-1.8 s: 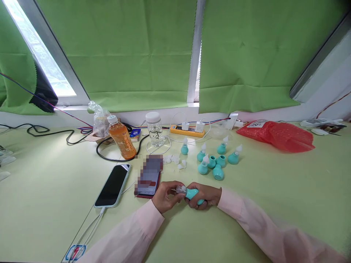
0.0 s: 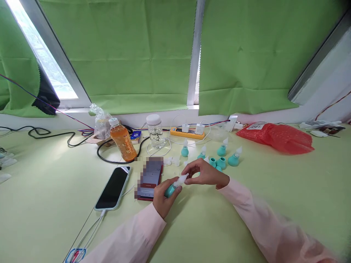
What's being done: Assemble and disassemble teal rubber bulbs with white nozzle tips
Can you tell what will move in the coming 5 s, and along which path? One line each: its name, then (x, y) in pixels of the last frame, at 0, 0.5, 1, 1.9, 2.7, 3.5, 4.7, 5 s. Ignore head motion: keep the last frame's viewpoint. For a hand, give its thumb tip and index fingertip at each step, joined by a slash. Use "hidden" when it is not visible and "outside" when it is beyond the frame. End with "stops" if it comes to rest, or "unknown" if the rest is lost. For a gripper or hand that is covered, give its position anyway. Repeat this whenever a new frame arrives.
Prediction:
teal rubber bulb: (171, 191) (170, 193) (172, 196) (166, 191) (192, 184) (220, 152) (213, 153) (213, 153)
white nozzle tip: (182, 179) (182, 181) (180, 185) (174, 178) (198, 167) (221, 143) (215, 144) (215, 144)
clear plastic connector: hidden hidden hidden hidden hidden hidden (176, 161) (182, 172)
clear plastic connector: (177, 184) (177, 185) (177, 189) (171, 182) (195, 174) hidden (214, 148) (214, 148)
left hand: (180, 188)/(179, 179) (180, 189)/(181, 181) (180, 191)/(182, 184) (176, 186)/(175, 178) (180, 192)/(182, 180) (180, 194)/(186, 189) (180, 186)/(183, 184) (178, 186)/(182, 187)
right hand: (186, 183)/(183, 177) (185, 184)/(180, 181) (186, 187)/(179, 185) (175, 174)/(177, 183) (197, 162)/(198, 167) (215, 142)/(216, 145) (177, 166)/(172, 161) (182, 176)/(177, 170)

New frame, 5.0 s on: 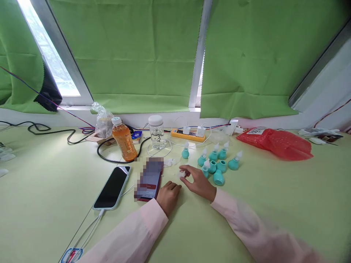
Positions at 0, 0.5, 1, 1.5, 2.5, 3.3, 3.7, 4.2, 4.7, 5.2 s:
teal rubber bulb: (218, 178) (218, 178) (218, 178) (218, 178) (218, 178) (219, 178) (215, 195) (196, 192) (198, 197) (198, 197)
clear plastic connector: (182, 174) (187, 189) (188, 189) (188, 190) (186, 194) (183, 187) (182, 184) (183, 184) (184, 194) (188, 200)
left hand: (178, 188)/(182, 189) (184, 189)/(185, 187) (186, 191)/(190, 189) (183, 198)/(191, 190) (189, 194)/(189, 198) (187, 187)/(188, 184) (184, 184)/(185, 175) (183, 184)/(182, 176) (188, 199)/(187, 193) (190, 204)/(195, 197)
right hand: (182, 178)/(178, 171) (189, 192)/(189, 187) (189, 193)/(190, 187) (189, 193)/(190, 189) (188, 199)/(188, 194) (215, 178)/(220, 174) (218, 201)/(210, 190) (195, 201)/(193, 189) (193, 203)/(193, 195) (197, 209)/(189, 196)

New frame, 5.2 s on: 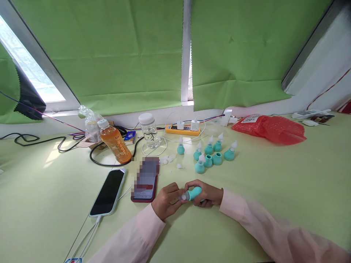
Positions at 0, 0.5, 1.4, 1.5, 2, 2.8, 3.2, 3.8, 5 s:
teal rubber bulb: (194, 193) (182, 193) (169, 190) (169, 190) (171, 196) (179, 183) (184, 163) stops
white nozzle tip: (179, 166) (179, 166) (187, 176) (183, 179) (184, 186) (187, 169) (185, 150) stops
clear plastic connector: (185, 197) (171, 181) (178, 183) (178, 184) (180, 190) (185, 174) (185, 156) hidden (186, 157)
left hand: (187, 201)/(192, 194) (175, 183)/(177, 181) (181, 187)/(180, 181) (182, 189)/(180, 182) (183, 193)/(184, 185) (182, 190)/(180, 174) (178, 188)/(183, 185) (183, 196)/(185, 197) (175, 187)/(177, 187)
right hand: (195, 205)/(186, 193) (186, 194)/(179, 183) (187, 179)/(185, 176) (187, 180)/(183, 178) (188, 186)/(182, 186) (188, 164)/(189, 170) (182, 150)/(187, 155) (169, 162)/(162, 154) (180, 188)/(173, 179)

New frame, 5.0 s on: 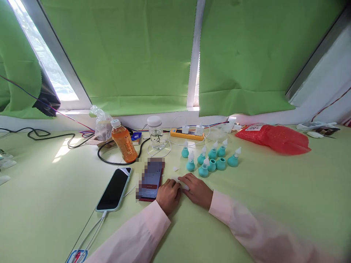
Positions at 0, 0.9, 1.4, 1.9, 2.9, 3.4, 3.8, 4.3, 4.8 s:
clear plastic connector: (184, 186) (190, 184) (191, 188) (192, 184) (190, 191) (186, 189) (191, 186) (187, 186) (187, 185)
left hand: (179, 189)/(181, 189) (172, 181)/(177, 174) (161, 179)/(167, 177) (162, 180)/(168, 183) (189, 198)/(188, 193) (187, 195)/(187, 184) (183, 188)/(181, 184) (183, 187)/(180, 179) (182, 189)/(182, 174)
right hand: (184, 189)/(178, 181) (190, 189)/(186, 183) (187, 192)/(187, 188) (191, 186)/(188, 183) (194, 192)/(192, 193) (190, 195)/(187, 189) (190, 190)/(189, 184) (189, 190)/(193, 178) (190, 186)/(194, 177)

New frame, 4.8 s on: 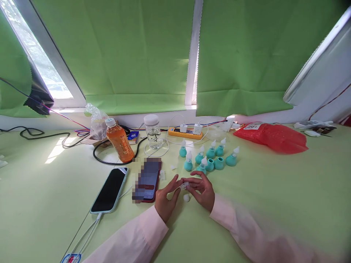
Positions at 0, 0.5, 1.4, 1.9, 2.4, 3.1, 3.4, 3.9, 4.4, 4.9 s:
teal rubber bulb: (219, 164) (219, 164) (219, 164) (219, 164) (219, 164) (219, 164) (219, 164) (222, 165) (201, 192) (200, 194)
left hand: (180, 190)/(179, 175) (182, 192)/(176, 173) (182, 190)/(182, 183) (181, 192)/(181, 186) (181, 194)/(180, 189) (182, 191)/(181, 184) (180, 189)/(178, 178) (180, 189)/(178, 179) (184, 193)/(184, 187) (187, 195)/(187, 188)
right hand: (187, 187)/(191, 177) (189, 185)/(195, 182) (187, 186)/(192, 179) (183, 192)/(183, 183) (183, 195)/(185, 187) (194, 196)/(195, 192) (213, 166)/(216, 158) (215, 168)/(222, 169) (194, 196)/(194, 188) (194, 195)/(194, 190)

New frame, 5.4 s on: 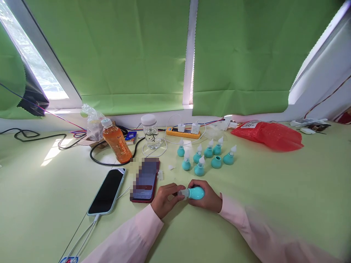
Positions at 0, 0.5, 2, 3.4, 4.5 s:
white nozzle tip: hidden hidden (178, 188) (178, 188) (186, 190)
clear plastic connector: (184, 194) (187, 198) (186, 190) (185, 191) (193, 190)
left hand: (184, 197)/(187, 190) (186, 202)/(192, 195) (181, 192)/(181, 185) (181, 189)/(184, 191) (177, 192)/(183, 180)
right hand: (189, 202)/(190, 193) (191, 212)/(188, 198) (190, 197)/(188, 194) (187, 194)/(189, 197) (195, 198)/(194, 191)

